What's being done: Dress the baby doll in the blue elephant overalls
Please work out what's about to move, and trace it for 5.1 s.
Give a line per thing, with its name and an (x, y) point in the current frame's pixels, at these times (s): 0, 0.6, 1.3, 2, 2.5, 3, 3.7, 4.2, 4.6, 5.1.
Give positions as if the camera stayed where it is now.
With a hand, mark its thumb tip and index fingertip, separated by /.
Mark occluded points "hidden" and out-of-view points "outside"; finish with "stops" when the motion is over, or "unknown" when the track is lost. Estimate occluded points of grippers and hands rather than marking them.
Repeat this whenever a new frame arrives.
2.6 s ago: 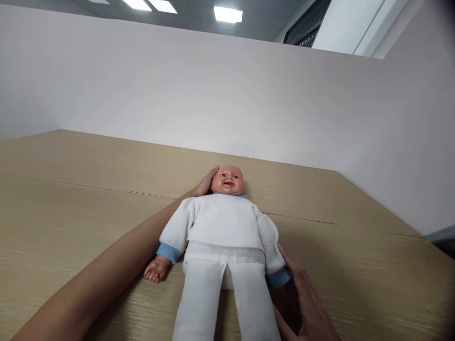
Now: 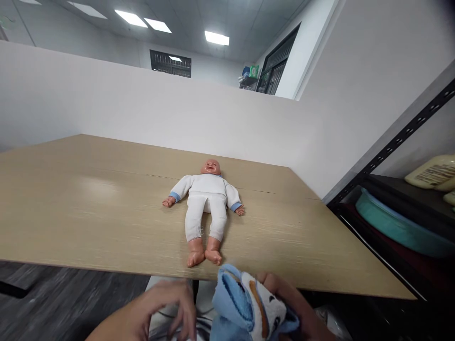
blue elephant overalls: (247, 308) (213, 198) (211, 184) (215, 188) (213, 178) (211, 189) (215, 177) (219, 179) (216, 175) (211, 214)
left hand: outside/(188, 316) (210, 173)/(211, 173) (205, 138)/(204, 144) (212, 168)/(213, 169) (214, 164)/(215, 161) (204, 180)/(211, 175) (206, 168)/(202, 172) (199, 176)/(200, 175) (207, 172)/(202, 175) (205, 214)/(207, 206)
right hand: (270, 339)/(262, 308) (224, 181)/(225, 179) (226, 178)/(227, 173) (227, 172)/(234, 167) (238, 180)/(241, 165) (220, 189)/(214, 176) unknown

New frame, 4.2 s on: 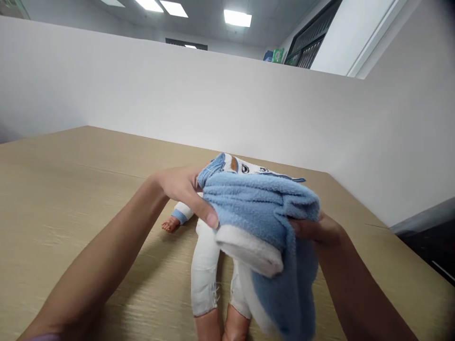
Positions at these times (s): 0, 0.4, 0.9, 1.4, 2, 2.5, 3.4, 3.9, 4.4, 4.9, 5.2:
blue elephant overalls: (262, 227) (263, 230) (242, 308) (226, 315) (223, 317) (215, 319) (222, 271) (236, 283) (246, 299) (249, 293) (254, 284)
left hand: (221, 232)/(220, 211) (242, 223)/(225, 220) (232, 326)/(232, 279) (212, 301)/(207, 305) (204, 302)/(204, 288) (200, 317)/(198, 313) (196, 269)/(199, 231) (210, 246)/(206, 228) (253, 268)/(240, 260) (252, 287)/(252, 276) (258, 285)/(260, 276)

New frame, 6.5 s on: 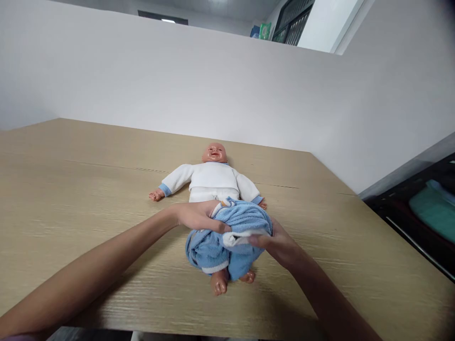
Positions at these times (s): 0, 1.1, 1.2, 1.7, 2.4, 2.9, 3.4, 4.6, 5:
blue elephant overalls: (230, 237) (232, 267) (231, 266) (229, 260) (221, 240) (216, 228) (217, 233) (211, 218) (213, 222)
left hand: (232, 234)/(231, 229) (225, 265)/(235, 238) (227, 264)/(235, 238) (225, 258)/(236, 232) (218, 259)/(216, 228) (199, 214)/(196, 211) (194, 210)/(192, 212) (204, 181)/(198, 187) (204, 185)/(196, 194)
right hand: (250, 239)/(238, 218) (247, 283)/(246, 267) (248, 278)/(244, 265) unknown

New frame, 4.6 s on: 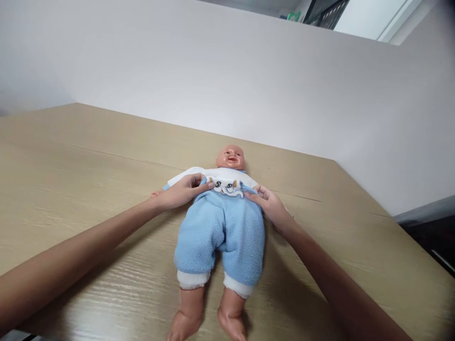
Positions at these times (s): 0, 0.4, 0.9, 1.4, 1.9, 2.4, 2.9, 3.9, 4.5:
blue elephant overalls: (223, 229) (224, 234) (223, 236) stops
left hand: (219, 186)/(210, 191) (218, 191)/(207, 198) (206, 198)/(201, 204) (200, 207)/(197, 206) (196, 191)/(200, 192) (201, 187)/(200, 192) (201, 190)/(204, 194) (197, 182)/(193, 190) (194, 182)/(193, 185)
right hand: (244, 193)/(253, 196) (259, 196)/(248, 197) (259, 206)/(246, 205) (256, 222)/(248, 210) (257, 214)/(246, 202) (258, 201)/(255, 204) (257, 204)/(251, 202) (258, 199)/(251, 203) (209, 168)/(214, 166)

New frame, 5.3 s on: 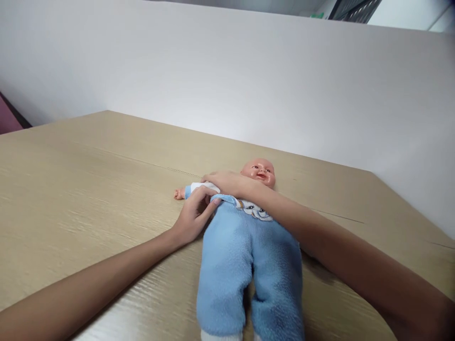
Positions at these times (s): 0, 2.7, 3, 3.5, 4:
right hand: (210, 195)/(203, 189) (256, 187)/(253, 187) (261, 191)/(259, 194) (310, 247)/(311, 228) (331, 247)/(335, 228)

